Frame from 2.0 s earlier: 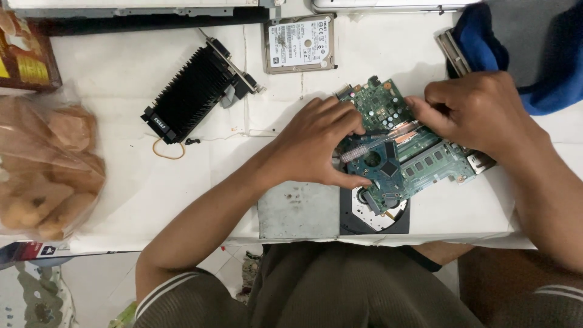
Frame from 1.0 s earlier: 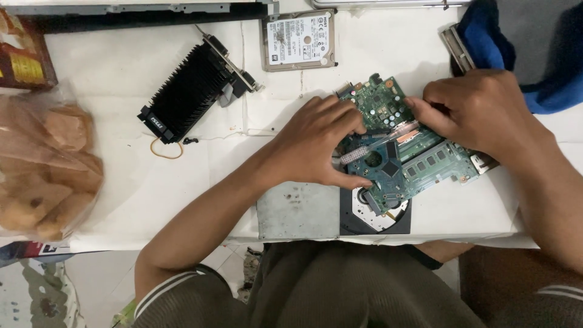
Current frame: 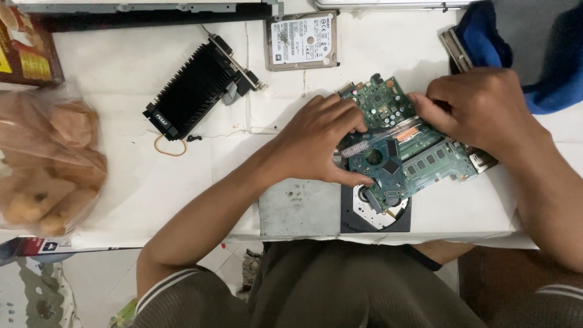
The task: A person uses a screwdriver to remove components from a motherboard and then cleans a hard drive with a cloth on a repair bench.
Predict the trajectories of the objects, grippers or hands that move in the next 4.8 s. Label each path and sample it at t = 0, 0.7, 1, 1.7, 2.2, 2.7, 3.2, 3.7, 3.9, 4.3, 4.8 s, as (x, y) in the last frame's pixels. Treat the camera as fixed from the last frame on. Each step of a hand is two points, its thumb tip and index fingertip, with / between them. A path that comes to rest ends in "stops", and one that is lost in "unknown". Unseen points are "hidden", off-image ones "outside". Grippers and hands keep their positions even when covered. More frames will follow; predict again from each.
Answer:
clear toothbrush with orange grip: (412, 122) (411, 123) (410, 125) (410, 125) (411, 125) (411, 125) (411, 125) (408, 123) (421, 110) (414, 115) (416, 113)
right hand: (412, 99)/(441, 110) (412, 101)/(439, 110) (411, 103)/(437, 112) (410, 104)/(437, 112) (410, 105)/(435, 111) (411, 104)/(435, 112) (411, 104)/(439, 113) (407, 103)/(433, 108) (419, 88)/(449, 95) (413, 91)/(441, 100) (416, 90)/(443, 96)

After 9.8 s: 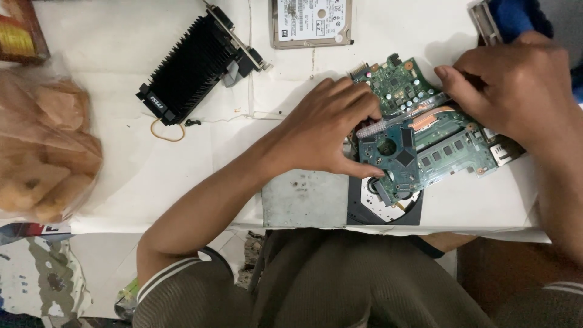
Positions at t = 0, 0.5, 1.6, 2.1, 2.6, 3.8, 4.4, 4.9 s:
clear toothbrush with orange grip: (436, 101) (433, 107) (418, 108) (445, 95) (431, 101) (465, 98) (439, 196) (410, 211)
small blue hard drive circuit board: (391, 154) (393, 154) (390, 154) (389, 155) (389, 155) (387, 156) (384, 165) (382, 165)
left hand: (381, 179)/(374, 120) (382, 180)/(373, 123) (379, 181)/(372, 120) (379, 182)/(371, 121) (379, 179)/(370, 122) (373, 179)/(374, 118) (366, 184)/(383, 132) (365, 185)/(388, 135)
right hand: (440, 72)/(465, 82) (434, 78)/(459, 86) (415, 81)/(448, 89) (444, 65)/(478, 68) (428, 71)/(458, 79) (478, 55)/(495, 67) (446, 213)/(462, 189) (419, 236)/(424, 208)

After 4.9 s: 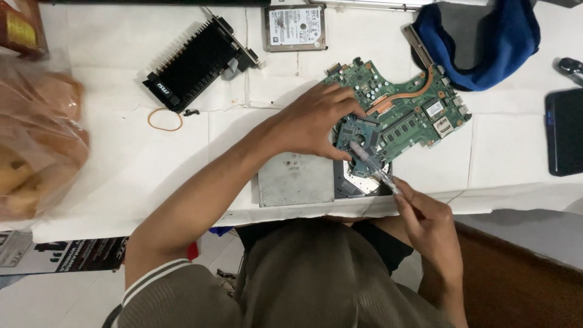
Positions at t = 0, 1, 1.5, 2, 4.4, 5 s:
clear toothbrush with orange grip: (386, 179) (489, 128) (498, 129) stops
small blue hard drive circuit board: (360, 143) (357, 106) (358, 92) (357, 88) (351, 83) (338, 64)
blue and grey cloth: (475, 44) (475, 44) (479, 21) (488, 32) (569, 3) (385, 94)
left hand: (348, 161)/(362, 118) (350, 131)/(365, 83) (351, 111)/(364, 48) (343, 97)/(354, 40) (350, 79)/(337, 58) (338, 68)/(334, 84)
right hand: (396, 202)/(396, 178) (487, 131)/(503, 117) (454, 50)/(465, 49) outside outside (384, 39)/(386, 30)

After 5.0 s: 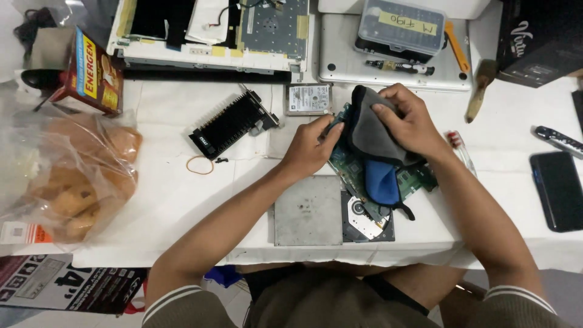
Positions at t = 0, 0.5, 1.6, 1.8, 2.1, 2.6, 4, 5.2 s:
blue and grey cloth: (380, 146) (373, 154) (373, 149) (370, 152) (372, 150) (375, 147) (377, 147) (378, 142)
left hand: (340, 125)/(338, 138) (339, 128)/(342, 120) (346, 140)/(344, 121) (344, 143)/(339, 116) (341, 142)/(341, 123) (342, 145)/(345, 129) (343, 146)/(343, 111) (340, 149)/(345, 125)
right hand: (377, 105)/(378, 99) (362, 126)/(371, 129) (360, 125)/(370, 122) (356, 131)/(368, 129) (360, 130)/(372, 133) (365, 122)/(379, 139) (365, 123)/(388, 138) (368, 120)/(388, 134)

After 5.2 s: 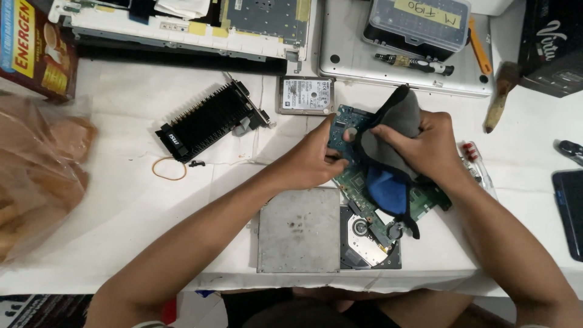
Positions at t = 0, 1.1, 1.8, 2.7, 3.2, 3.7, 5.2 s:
blue and grey cloth: (389, 155) (375, 168) (388, 158) (387, 161) (376, 168) (384, 158) (381, 160)
left hand: (344, 162)/(351, 133) (343, 167)/(344, 121) (346, 161)/(352, 128) (344, 164)/(347, 123) (345, 167)/(343, 119) (340, 162)/(346, 134) (342, 163)/(348, 126)
right hand: (378, 128)/(401, 146) (361, 147)/(390, 161) (376, 131)/(406, 149) (372, 135)/(397, 148) (362, 148)/(394, 160) (371, 131)/(399, 151) (370, 135)/(397, 153)

